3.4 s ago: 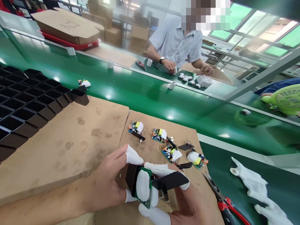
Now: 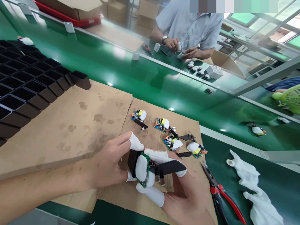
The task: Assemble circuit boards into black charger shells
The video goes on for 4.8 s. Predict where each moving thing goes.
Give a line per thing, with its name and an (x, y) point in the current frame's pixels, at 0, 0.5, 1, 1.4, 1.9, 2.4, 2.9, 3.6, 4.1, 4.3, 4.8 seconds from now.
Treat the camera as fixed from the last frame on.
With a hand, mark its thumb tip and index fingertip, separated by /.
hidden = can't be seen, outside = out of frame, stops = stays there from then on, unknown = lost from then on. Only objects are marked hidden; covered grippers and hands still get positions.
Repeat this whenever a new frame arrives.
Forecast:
black charger shell: hidden hidden (132, 162) (133, 163) (133, 160) (134, 162) (138, 159) hidden outside hidden hidden
circuit board with plug cover: (144, 170) (142, 169) (141, 169) (140, 168) (141, 163) (140, 164) (144, 160) hidden outside outside outside
right hand: (139, 187)/(150, 156) (137, 183)/(144, 153) (138, 180)/(143, 154) (136, 178)/(139, 154) (132, 172)/(138, 149) (129, 177)/(139, 149) (139, 178)/(151, 148) unknown

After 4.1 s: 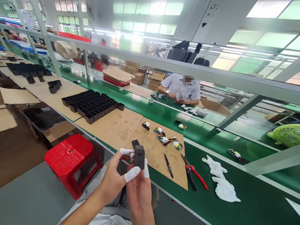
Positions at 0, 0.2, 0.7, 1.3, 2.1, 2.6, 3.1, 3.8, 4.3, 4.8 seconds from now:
black charger shell: (139, 157) (136, 158) (131, 154) (142, 143) (134, 116) (137, 114) (145, 113) (143, 111) (142, 110) (145, 113)
circuit board with plug cover: (135, 149) (131, 150) (139, 148) (151, 143) (142, 139) (147, 139) stops
circuit board with plug cover: (146, 126) (146, 126) (146, 126) (146, 126) (146, 126) (145, 125) (147, 123) (152, 111) (150, 114) (150, 115)
left hand: (138, 166)/(133, 157) (138, 167)/(131, 161) (128, 160)/(124, 151) (142, 147)/(148, 139) (136, 111)/(133, 117) (139, 118)/(136, 113) (145, 118)/(145, 109) unknown
right hand: (143, 161)/(136, 155) (139, 161)/(131, 156) (137, 158)/(138, 155) (152, 138)/(147, 139) (141, 134)/(143, 131) (148, 129)/(145, 125) (145, 126)/(146, 125) (151, 114)/(155, 107) (147, 116)/(152, 111) (149, 118)/(148, 112)

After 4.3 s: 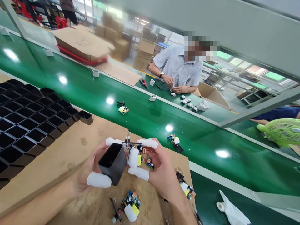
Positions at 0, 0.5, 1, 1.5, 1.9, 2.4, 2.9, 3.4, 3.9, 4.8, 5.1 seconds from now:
black charger shell: (113, 164) (120, 169) (126, 174) (121, 174) (121, 174) (122, 175) (127, 172) (123, 178) (122, 177) (122, 177) (122, 174)
circuit board with plug cover: (135, 156) (134, 157) (154, 179) (136, 183) (133, 183) (133, 182) (170, 180) (134, 181) (131, 180) (132, 181) (134, 173)
right hand: (127, 169)/(138, 144) (133, 162)/(130, 150) (148, 200)/(158, 156) (130, 211)/(147, 165) (132, 201)/(142, 169) (132, 200)/(142, 164) (158, 186)/(165, 156) (123, 203)/(140, 161) (124, 199)/(137, 165) (120, 201)/(140, 160) (124, 196)/(139, 157)

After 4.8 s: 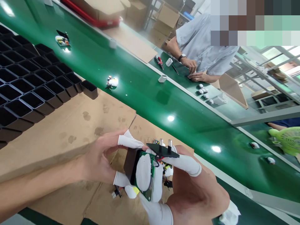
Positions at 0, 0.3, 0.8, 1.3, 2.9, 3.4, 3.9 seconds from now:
black charger shell: (131, 164) (132, 162) (110, 205) outside outside outside outside
circuit board with plug cover: (147, 174) (149, 164) outside hidden hidden hidden hidden
left hand: (136, 186)/(147, 150) (138, 188)/(148, 148) outside/(119, 187) unknown
right hand: (128, 189)/(166, 153) (133, 186)/(160, 148) outside/(149, 200) unknown

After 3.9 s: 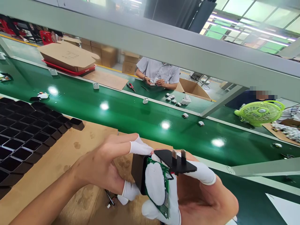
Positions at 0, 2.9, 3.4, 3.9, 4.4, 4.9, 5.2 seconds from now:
black charger shell: (139, 173) (57, 169) stops
circuit board with plug cover: (158, 186) hidden (189, 181) (188, 190) (162, 187) (158, 185) (156, 184)
black charger shell: hidden (143, 167) (128, 135) (143, 162) (140, 168) (136, 169) (136, 169)
left hand: (146, 193)/(161, 157) (137, 174)/(145, 145) (137, 138)/(134, 132) (149, 176)/(153, 148) (150, 183)/(156, 151) (150, 186)/(155, 153) (148, 182)/(154, 149)

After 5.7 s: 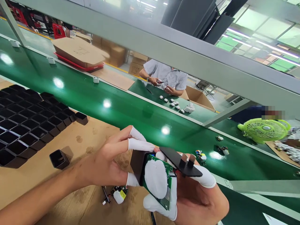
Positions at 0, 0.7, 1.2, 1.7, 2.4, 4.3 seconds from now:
circuit board with plug cover: (158, 180) (153, 175) (146, 160) outside outside outside
black charger shell: (138, 166) (137, 163) (130, 158) outside outside outside
left hand: (151, 185)/(160, 150) (146, 180)/(157, 149) (138, 173)/(145, 148) outside/(104, 211) outside outside
right hand: (144, 188)/(178, 167) (138, 190)/(169, 162) (132, 177)/(149, 150) outside/(104, 214) outside outside

